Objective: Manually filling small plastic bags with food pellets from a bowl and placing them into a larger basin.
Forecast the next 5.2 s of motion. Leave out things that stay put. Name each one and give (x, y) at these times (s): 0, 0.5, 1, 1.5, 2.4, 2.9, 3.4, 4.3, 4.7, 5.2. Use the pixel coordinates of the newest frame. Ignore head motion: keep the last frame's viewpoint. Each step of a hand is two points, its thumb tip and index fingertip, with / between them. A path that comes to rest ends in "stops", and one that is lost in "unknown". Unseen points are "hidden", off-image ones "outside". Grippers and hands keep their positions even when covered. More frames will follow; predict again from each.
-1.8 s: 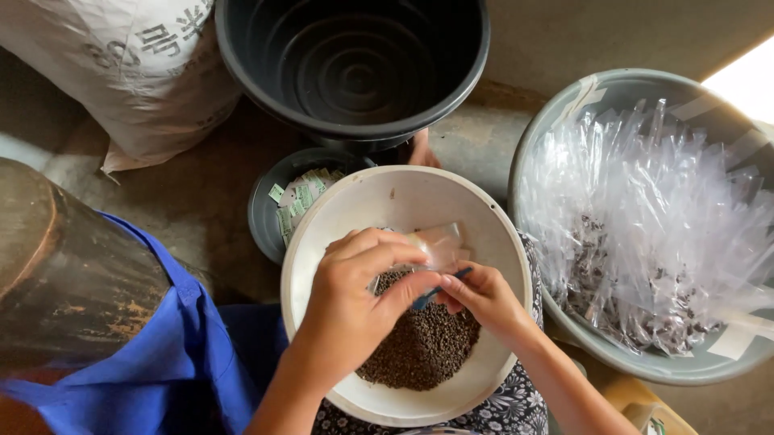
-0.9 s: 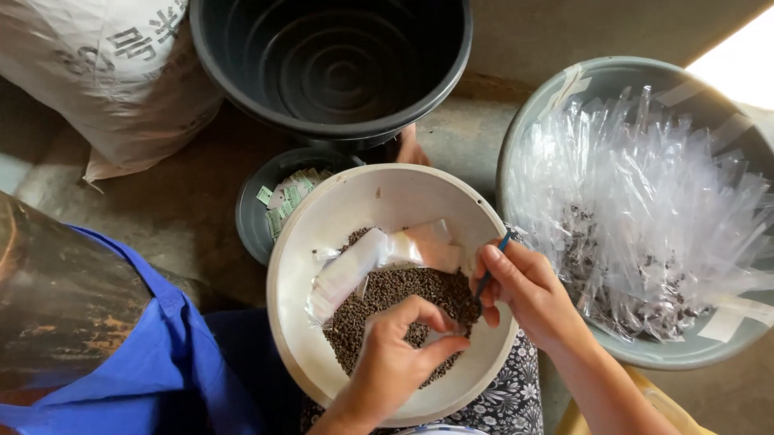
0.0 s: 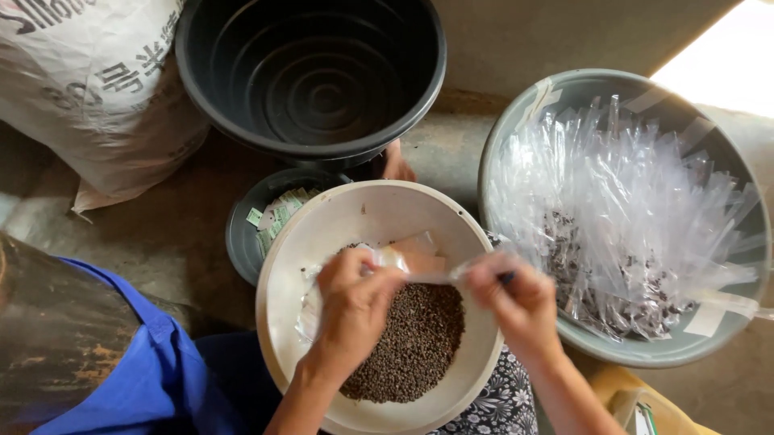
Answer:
small blue scoop: (503, 279) (447, 281) (461, 301) (441, 302) (413, 304) (465, 302) (540, 252) (470, 305) (454, 336) (431, 302)
small clear plastic bag: (429, 275) (421, 294) (415, 316) (479, 210) hidden hidden hidden hidden hidden hidden
small clear plastic bag: hidden hidden hidden hidden (369, 311) (431, 352) (460, 274) (422, 306) (384, 271) (565, 236)
left hand: (401, 279)/(406, 285) (413, 301)/(423, 299) (421, 317)/(419, 305) (402, 212)/(402, 209) (388, 343)/(350, 321) (458, 344)/(434, 312) (420, 306)/(422, 320) (419, 307)/(413, 302) (332, 216)/(337, 216) (430, 276)/(434, 279)
right hand: (472, 278)/(466, 279) (425, 277)/(442, 282) (432, 305)/(427, 315) (515, 261)/(515, 268) (412, 306)/(413, 310) (460, 291)/(461, 308) (515, 246)/(510, 248) (452, 306)/(441, 315) (428, 324)/(430, 332) (569, 258)/(563, 253)

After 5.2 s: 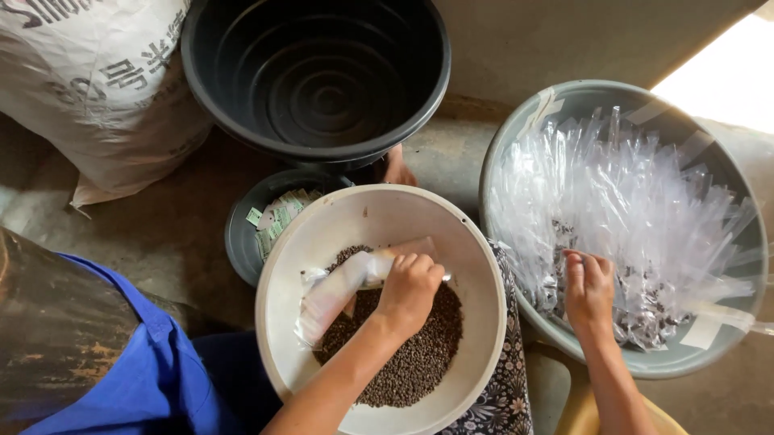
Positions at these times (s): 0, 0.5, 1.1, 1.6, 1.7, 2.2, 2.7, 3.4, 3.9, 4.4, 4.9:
small blue scoop: (432, 302) (414, 275) (466, 288) (468, 311) (524, 257) (491, 294) (461, 326) (577, 276) (440, 296) (417, 293) (496, 262)
small clear plastic bag: hidden (381, 325) (421, 347) (440, 288) (457, 285) (426, 309) (424, 341) (520, 240) hidden hidden hidden
small clear plastic bag: hidden hidden hidden hidden hidden hidden hidden hidden (424, 265) (378, 365) (413, 355)
left hand: (431, 275)/(435, 279) (414, 348)/(382, 326) (452, 337)/(430, 300) (472, 342)/(452, 270) (426, 319)/(431, 335) (410, 337)/(426, 322) (415, 319)/(410, 317) (440, 250)/(448, 246) (435, 276)/(439, 265) (402, 345)/(354, 327) (440, 311)/(420, 294)
right hand: (570, 258)/(564, 253) (410, 292)/(408, 295) (479, 275)/(465, 286) (432, 312)/(435, 307) (494, 256)/(488, 260) (433, 305)/(431, 311) (444, 331)/(441, 355) (554, 265)/(560, 266) (452, 284)/(443, 254) (412, 291)/(411, 308) (476, 277)/(458, 269)

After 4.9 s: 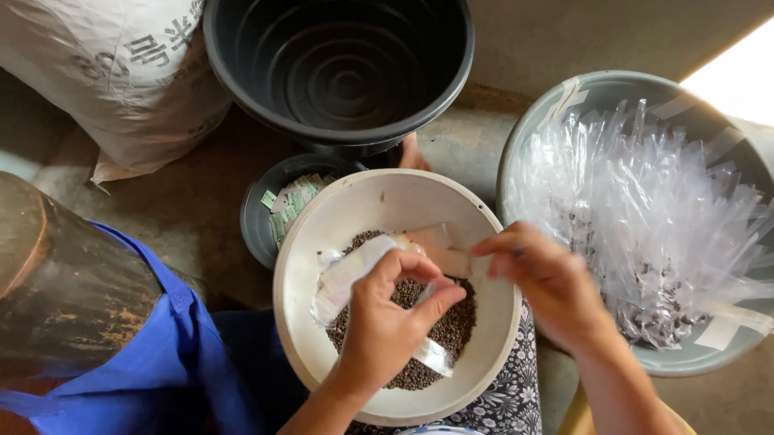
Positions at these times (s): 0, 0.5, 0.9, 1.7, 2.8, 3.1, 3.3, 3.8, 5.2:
small blue scoop: (515, 253) (481, 332) (459, 271) (468, 330) (422, 293) (464, 278) (474, 293) (482, 302) hidden
small clear plastic bag: (429, 338) (419, 285) (431, 270) (397, 261) hidden hidden hidden hidden hidden
small clear plastic bag: hidden hidden hidden hidden (375, 300) (428, 339) (438, 325) (459, 288) (434, 307)
left hand: (458, 297)/(438, 280) (396, 255)/(403, 251) (428, 290)/(437, 287) (347, 204)/(355, 210) (413, 325)/(378, 298) (445, 345)/(424, 339) (468, 327)/(445, 301) (494, 339)/(467, 263) (438, 279)/(437, 291)
right hand: (494, 266)/(476, 258) (456, 320)/(447, 329) (438, 267)/(447, 272) (443, 320)/(441, 326) (422, 315)/(415, 316) (469, 253)/(458, 273) (473, 284)/(468, 293) (445, 302)/(447, 305) (442, 298)/(433, 294)

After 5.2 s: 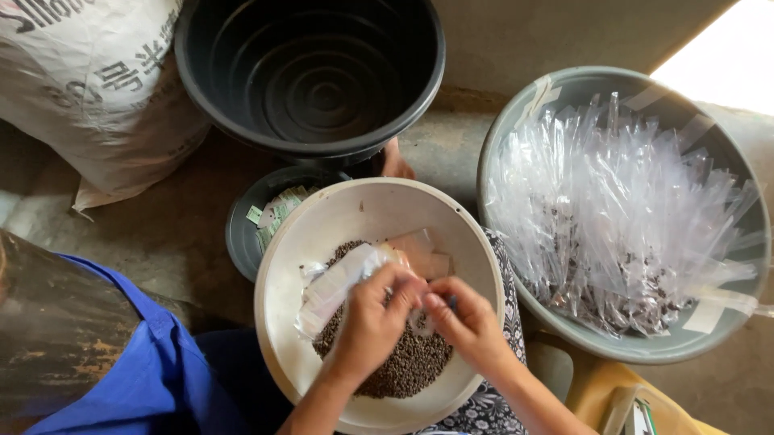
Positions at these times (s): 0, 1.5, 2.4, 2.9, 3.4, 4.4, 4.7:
small blue scoop: hidden (433, 290) hidden hidden (470, 291) (580, 266) (447, 278)
small clear plastic bag: hidden (386, 357) (442, 303) (418, 315) (439, 305) (563, 228) hidden
left hand: (419, 284)/(419, 296) (414, 346)/(391, 339) (453, 328)/(438, 261) (393, 317)/(412, 292) (426, 329)/(422, 315) (429, 277)/(431, 278) (439, 268)/(441, 270)
right hand: (427, 303)/(419, 298) (433, 265)/(428, 286) (423, 315)/(427, 309) (419, 343)/(423, 339) (449, 302)/(444, 296) (566, 258)/(567, 252) (441, 276)/(430, 242)

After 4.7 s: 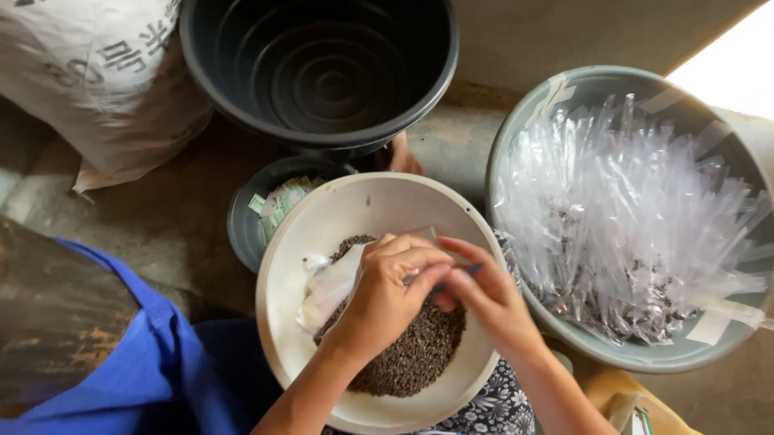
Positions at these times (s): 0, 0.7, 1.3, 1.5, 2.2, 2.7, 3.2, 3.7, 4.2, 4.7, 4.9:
small blue scoop: (457, 277) (453, 290) (462, 306) (460, 304) (454, 296) (435, 333) (419, 366) (420, 297) (451, 308) (586, 264) hidden
small clear plastic bag: (423, 251) (419, 345) (409, 286) (402, 308) (426, 337) (405, 309) (387, 326) (397, 285) (410, 293) (563, 229) (579, 229)
left hand: (452, 267)/(454, 269) (439, 354)/(419, 336) (422, 286)/(418, 267) (452, 323)/(448, 314) (451, 347)/(426, 322) (446, 314)/(426, 290) (381, 280)/(390, 259) (396, 281)/(388, 263) (412, 296)/(414, 304) (446, 261)/(455, 265) (436, 272)/(442, 271)
right hand: (452, 274)/(441, 239) (452, 268)/(448, 293) (465, 274)/(433, 273) (417, 313)/(411, 292) (453, 281)/(452, 295) (413, 321)/(408, 300) (422, 366)/(391, 362) (406, 303)/(399, 308) (416, 304)/(412, 296) (565, 255)/(570, 257) (585, 253)/(579, 247)

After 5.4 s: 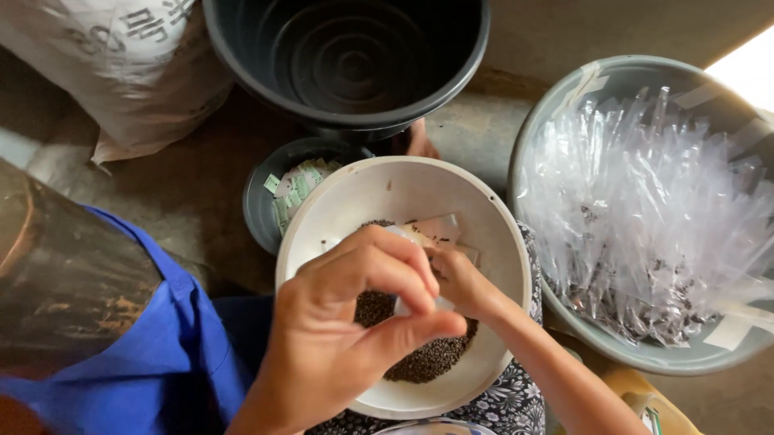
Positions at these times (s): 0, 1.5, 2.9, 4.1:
small blue scoop: hidden (424, 359) (593, 257) (466, 287)
small clear plastic bag: (417, 304) (397, 318) (583, 227) hidden
left hand: (459, 335)/(425, 318) (390, 265)/(398, 249) (456, 268)/(466, 267) (460, 337)/(439, 316)
right hand: (424, 290)/(409, 270) (429, 355)/(403, 351) (577, 250)/(583, 252) (464, 278)/(461, 291)

